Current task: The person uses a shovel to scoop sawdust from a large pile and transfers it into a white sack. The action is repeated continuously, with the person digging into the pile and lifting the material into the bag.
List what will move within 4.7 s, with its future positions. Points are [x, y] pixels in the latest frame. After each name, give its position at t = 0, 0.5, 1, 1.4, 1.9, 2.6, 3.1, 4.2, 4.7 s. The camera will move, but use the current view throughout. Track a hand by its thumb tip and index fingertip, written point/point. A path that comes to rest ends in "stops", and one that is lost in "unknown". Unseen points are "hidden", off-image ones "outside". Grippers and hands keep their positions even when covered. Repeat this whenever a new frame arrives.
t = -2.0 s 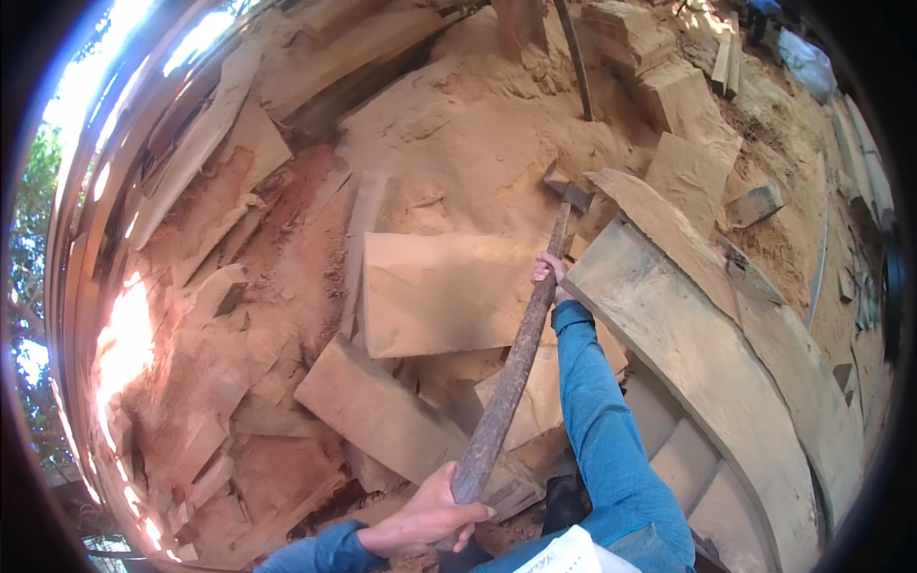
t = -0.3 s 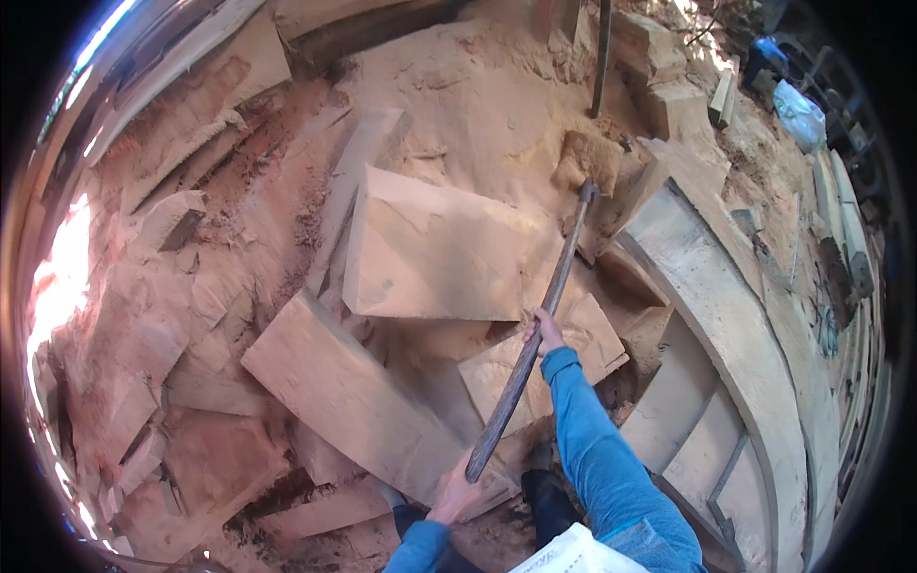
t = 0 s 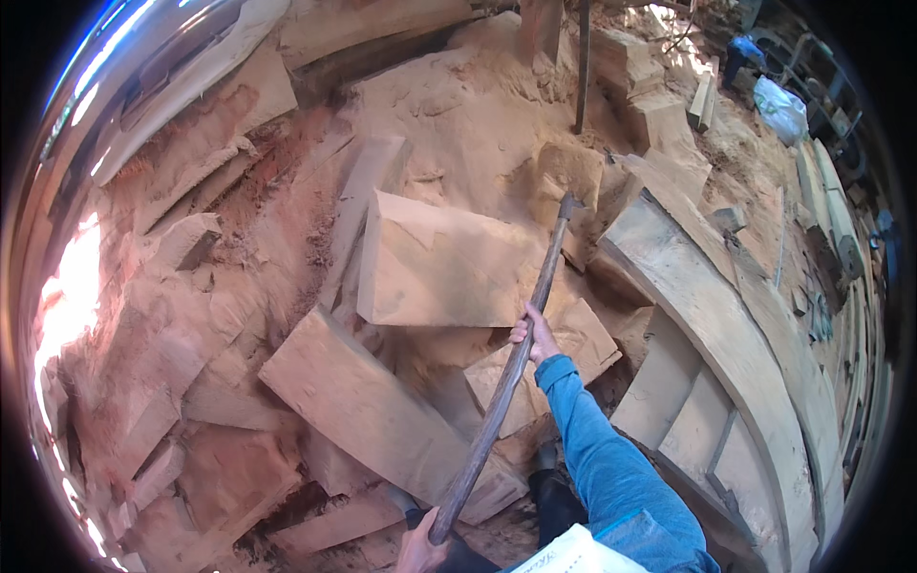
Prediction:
long wooden-handled shovel: [532, 322] [411, 368] [490, 497] outside hidden hidden outside [365, 398] [390, 296]
left hand: [450, 539]/[442, 511] outside/[299, 560] outside/[242, 566] outside outside outside outside outside/[272, 561] [348, 559]/[340, 534]
right hand: [529, 300]/[526, 315] [418, 318]/[423, 338] [517, 424]/[507, 447] outside unknown

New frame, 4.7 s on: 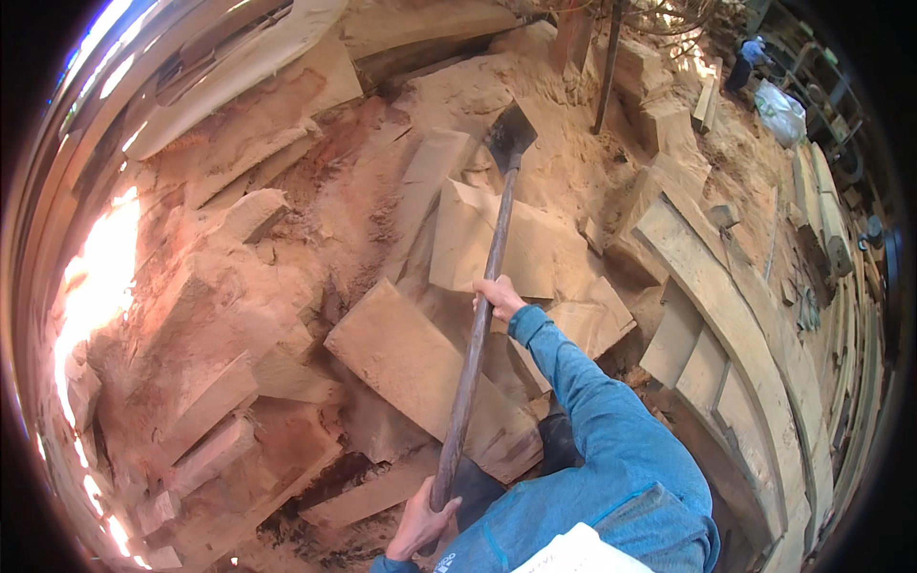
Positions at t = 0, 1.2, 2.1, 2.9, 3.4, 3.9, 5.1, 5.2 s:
long wooden-handled shovel: [491, 275] [512, 249] [534, 185] [535, 186] [532, 257] [547, 255] [557, 262] [558, 274]
left hand: [458, 506]/[443, 486] [513, 434]/[534, 421] [532, 303]/[544, 299] [537, 317]/[558, 318] [522, 423]/[541, 428] [535, 447]/[527, 438] [536, 411]/[540, 411] [534, 434]/[536, 432]
right hand: [473, 288]/[480, 290] [490, 239]/[501, 231] [517, 182]/[525, 180] [523, 199]/[544, 183] [520, 291]/[541, 270] [528, 305]/[540, 292] [537, 270]/[548, 265] [535, 284]/[545, 277]

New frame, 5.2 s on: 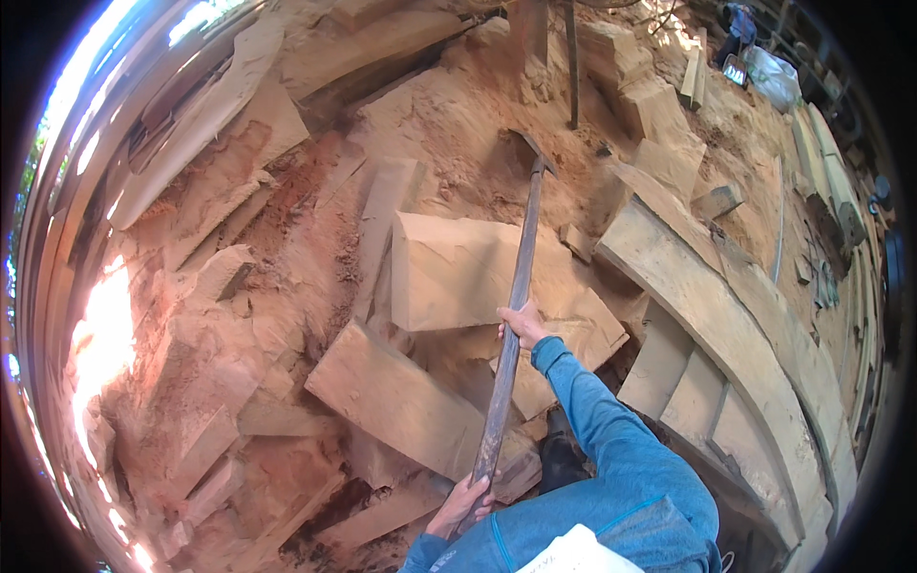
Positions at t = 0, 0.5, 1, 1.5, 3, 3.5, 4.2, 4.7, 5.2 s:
long wooden-handled shovel: [517, 304] [498, 274] [475, 299] [456, 276] [448, 335] [470, 240] [519, 266] [524, 250] [537, 281]
left hand: [490, 480]/[497, 475] [489, 459]/[487, 453] [477, 499]/[474, 504] [485, 476]/[479, 482] [462, 533]/[446, 510] [470, 443]/[460, 428] [507, 434]/[498, 426] [507, 420]/[495, 413] [521, 435]/[512, 432]
right hand: [498, 314]/[510, 305] [481, 279]/[492, 271] [461, 335]/[479, 327] [445, 301]/[459, 291] [433, 377]/[450, 363] [455, 263]/[470, 249] [502, 315]/[518, 303] [505, 294]/[519, 284] [521, 314]/[540, 303]

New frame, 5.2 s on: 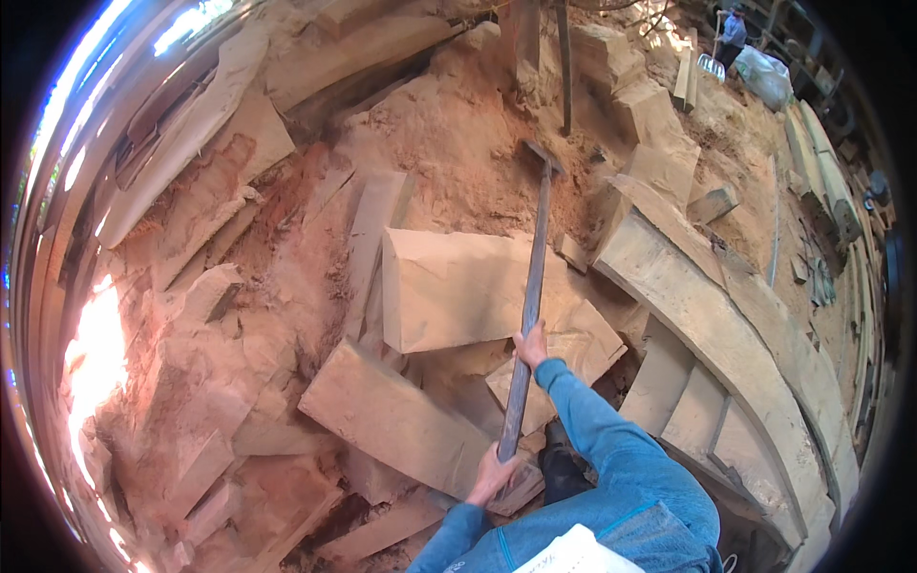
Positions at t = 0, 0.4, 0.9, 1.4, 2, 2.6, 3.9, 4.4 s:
long wooden-handled shovel: [533, 298] [526, 336] [477, 399] [485, 354] [556, 263] [559, 279] [455, 411] [393, 478]
left hand: [520, 456]/[511, 453] [486, 510]/[474, 501] [359, 572]/[355, 553] outside/[301, 514] [533, 389]/[502, 340] [534, 380]/[517, 348] [374, 569]/[367, 551] outside
right hand: [517, 331]/[536, 319] [504, 349]/[511, 355] [466, 386]/[469, 397] [501, 302]/[505, 308] [557, 229]/[561, 235] [563, 247]/[565, 254] [442, 409]/[443, 418] [374, 468]/[375, 477]

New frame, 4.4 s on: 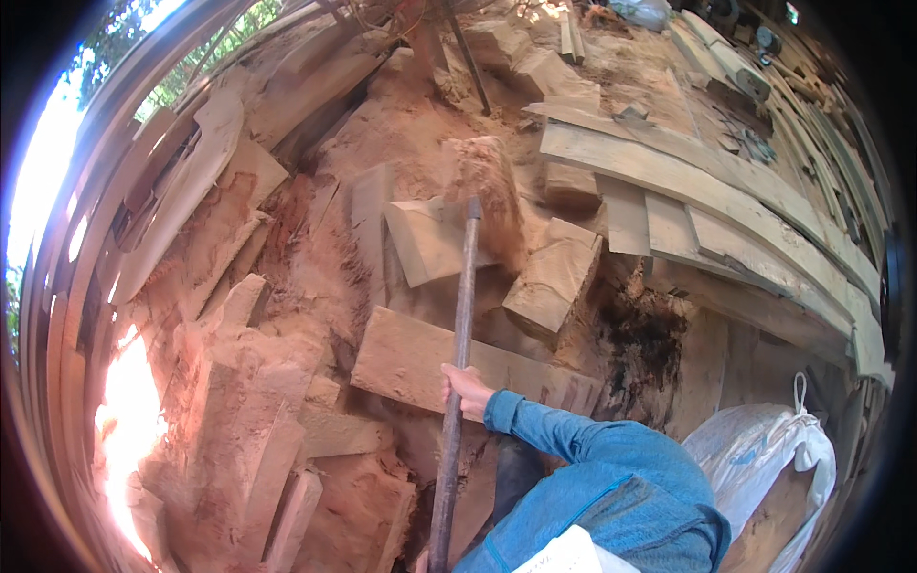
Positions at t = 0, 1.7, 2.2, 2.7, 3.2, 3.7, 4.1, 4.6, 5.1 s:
long wooden-handled shovel: [461, 351] [800, 461] [799, 435] [737, 361] [518, 374] [437, 350] [400, 276] [411, 104] [463, 145]
left hand: [445, 569]/[427, 550] [733, 332]/[753, 336] [673, 343]/[691, 341] [556, 503]/[559, 491] outside/[468, 570] outside/[373, 559] [259, 475]/[238, 452] [292, 42]/[296, 25] [428, 152]/[428, 137]
right hand: [441, 364]/[445, 374] [807, 439]/[799, 445] [816, 425]/[809, 435] [738, 350]/[736, 370] [493, 391]/[505, 402] [417, 344]/[426, 353] [415, 264]/[424, 267] [418, 153]/[423, 155] [466, 165]/[472, 167]

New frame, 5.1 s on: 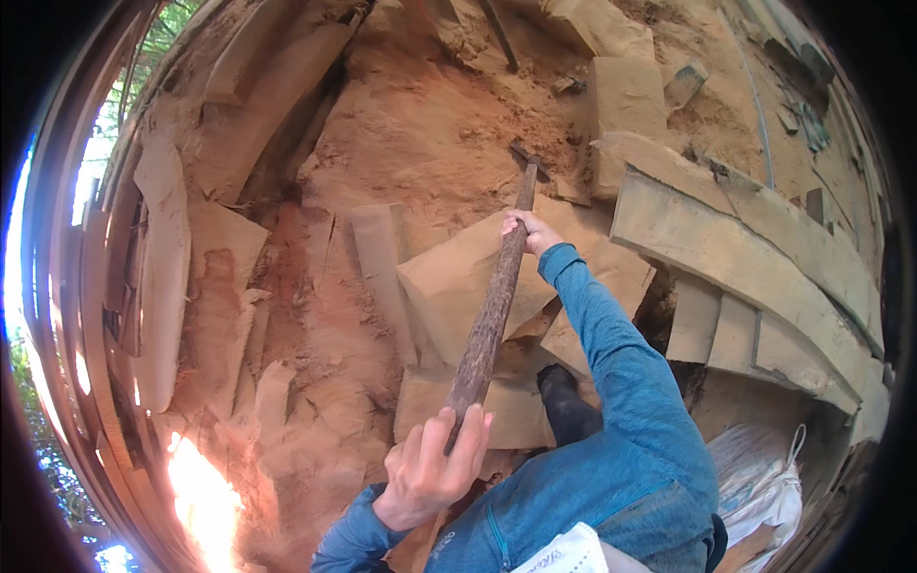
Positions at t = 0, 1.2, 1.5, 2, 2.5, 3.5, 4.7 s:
long wooden-handled shovel: [512, 251] [556, 258] [541, 277] [504, 293] [618, 352] [711, 569] [450, 399]
left hand: [476, 430]/[474, 412] [531, 414]/[524, 395] [515, 450]/[506, 432] [457, 492]/[447, 478] [418, 496]/[412, 484] [650, 510]/[677, 529] [392, 567]/[378, 566]
right hand: [506, 213]/[514, 218] [547, 257]/[551, 264] [530, 281]/[532, 287] [488, 282]/[493, 290] [601, 307]/[597, 319] [737, 561]/[730, 557] [427, 391]/[435, 396]

